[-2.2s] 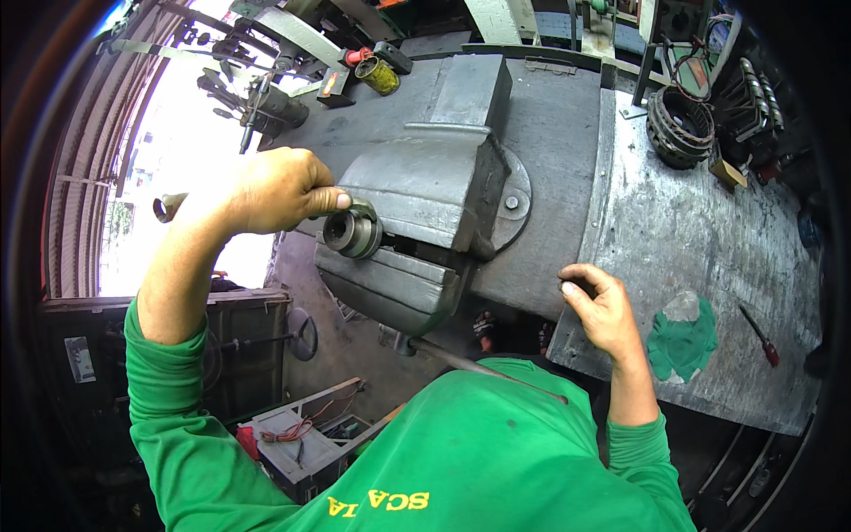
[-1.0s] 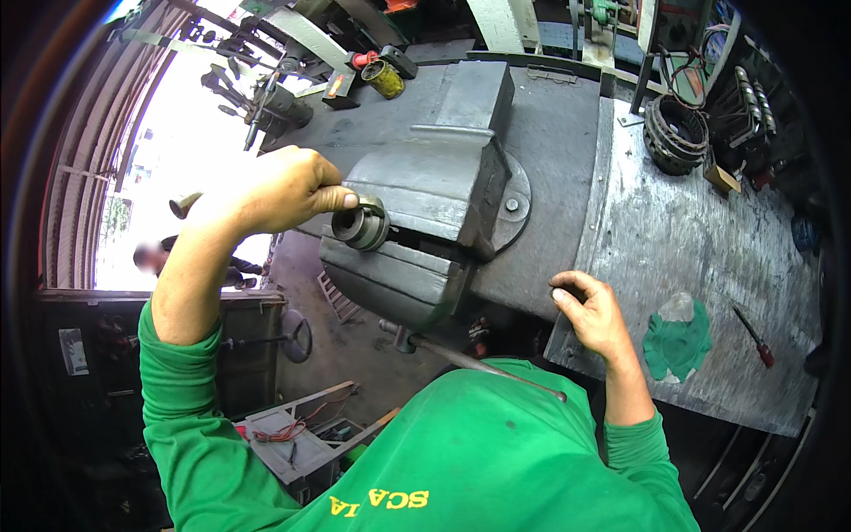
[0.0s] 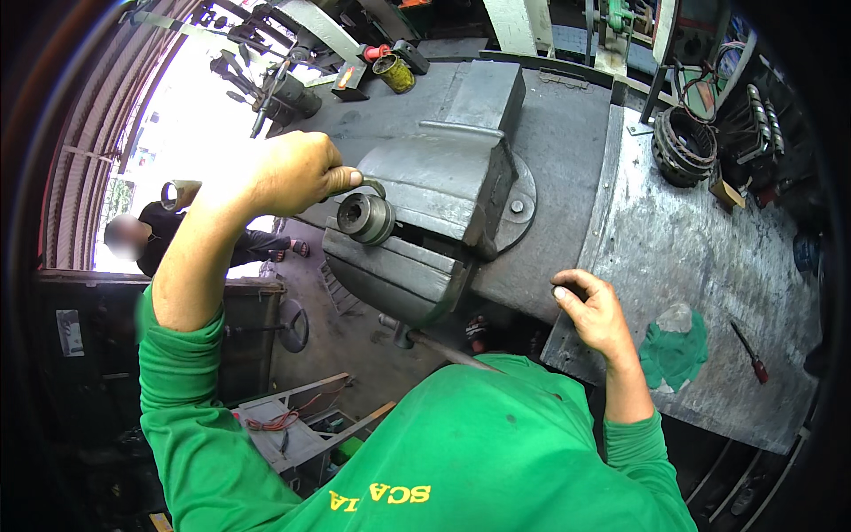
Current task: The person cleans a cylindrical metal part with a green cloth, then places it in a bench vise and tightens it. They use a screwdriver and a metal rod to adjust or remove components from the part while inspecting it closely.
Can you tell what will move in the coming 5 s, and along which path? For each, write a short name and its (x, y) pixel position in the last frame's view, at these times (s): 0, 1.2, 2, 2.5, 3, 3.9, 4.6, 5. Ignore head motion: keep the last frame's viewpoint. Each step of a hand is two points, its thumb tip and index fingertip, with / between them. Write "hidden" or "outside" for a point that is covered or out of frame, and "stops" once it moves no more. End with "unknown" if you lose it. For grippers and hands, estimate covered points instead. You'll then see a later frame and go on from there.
metal hook wrench with ring end: (273, 181) (268, 183) (429, 333) (483, 362) (620, 418) (712, 323) (770, 338) (760, 334)
red-handled screwdriver: (749, 352) (749, 352) (749, 352) (749, 352) (751, 351) (764, 367) (771, 400) (763, 392)
left hand: (360, 179)/(321, 186) (356, 180)/(316, 190) (421, 327)/(429, 333) (491, 366)/(482, 361) (632, 425)/(617, 412) (724, 324)/(734, 305) (776, 317)/(770, 311) (767, 316)/(757, 301)
right hand: (557, 292)/(555, 281) (553, 287)/(550, 275) (547, 304)/(545, 294) (625, 370)/(633, 353) (741, 367)/(758, 351) (750, 388)/(750, 381) (768, 374)/(762, 363) (756, 370)/(746, 373)

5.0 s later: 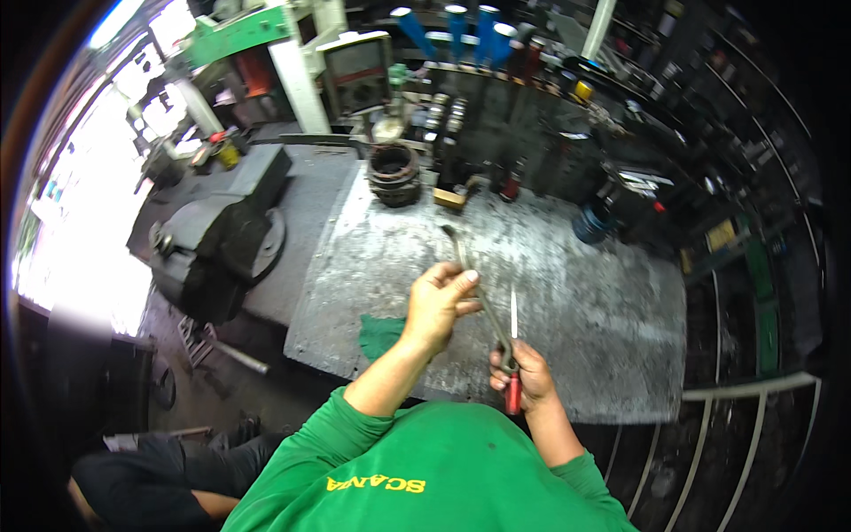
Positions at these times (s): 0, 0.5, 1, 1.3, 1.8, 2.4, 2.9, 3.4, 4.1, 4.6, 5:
metal hook wrench with ring end: (480, 295) (350, 322) (179, 332) (170, 317) (166, 315) (150, 298) (136, 240) (137, 232) (143, 218) stops
red-handled screwdriver: (513, 350) (455, 324) (423, 301) (410, 299) (416, 308) stops
left hand: (472, 274)/(469, 268) (359, 340)/(358, 328) (181, 340)/(182, 335) (171, 322)/(172, 318) (167, 322)/(168, 316) (148, 310)/(146, 301) (133, 240)/(127, 238) (133, 231)/(122, 231) (141, 213)/(129, 212) (139, 215)/(130, 215) (135, 222)/(127, 222)
right hand: (518, 338)/(501, 344) (449, 336)/(444, 333) (436, 310)/(438, 290) (414, 311)/(420, 291) (364, 283)/(366, 266) (330, 316)/(333, 300) (327, 313)/(330, 298) (322, 301)/(324, 286) (317, 302)/(317, 287) (319, 304)/(321, 291) (322, 305)/(323, 291)

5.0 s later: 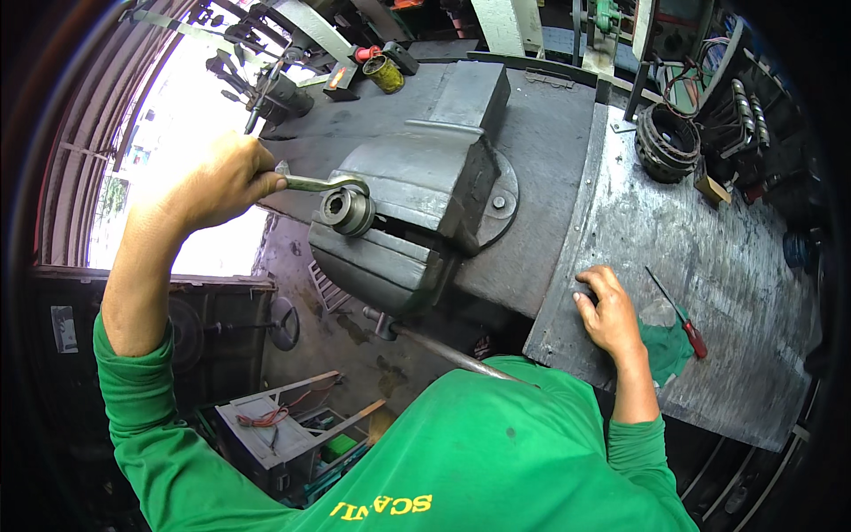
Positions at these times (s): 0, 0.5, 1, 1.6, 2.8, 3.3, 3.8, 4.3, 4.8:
metal hook wrench with ring end: (283, 181) (284, 184) (290, 221) (454, 337) (670, 348) (793, 338) (807, 322) (800, 284) (803, 291)
left hand: (276, 181)/(257, 182) (273, 184)/(255, 186) (270, 240)/(272, 252) (439, 327)/(466, 362) (678, 355)/(705, 362) (741, 365)/(747, 345) (669, 316)/(662, 293) (677, 324)/(668, 304) (673, 322)/(666, 304)
right hand: (581, 297)/(583, 278) (578, 294)/(580, 276) (578, 296)/(580, 278) (526, 326)/(523, 307) (667, 409)/(662, 393) (785, 379)/(776, 385) (808, 338)/(801, 346) (813, 294)/(818, 285) (793, 320)/(797, 313)

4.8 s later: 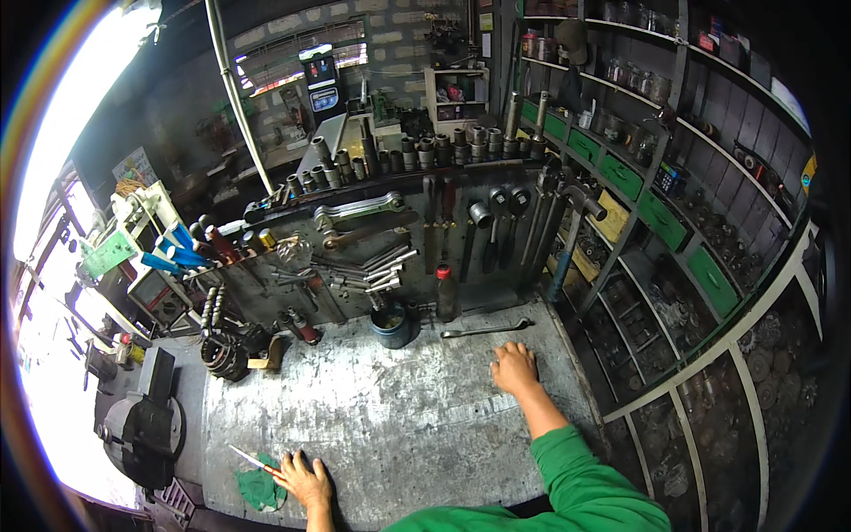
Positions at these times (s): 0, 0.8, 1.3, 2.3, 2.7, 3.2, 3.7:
red-handled screwdriver: (261, 464) (261, 464) (261, 464) (288, 479) (258, 521) (246, 528) (253, 528)
left hand: (317, 463)/(296, 454) (324, 462)/(302, 453) (315, 462)/(290, 451) (284, 503)/(279, 493) (201, 520)/(203, 513) outside outside
right hand: (492, 365)/(498, 352) (485, 332)/(496, 320) (451, 425)/(452, 409) (302, 507)/(296, 492) outside/(262, 526) outside/(249, 526) (259, 526)/(250, 523)

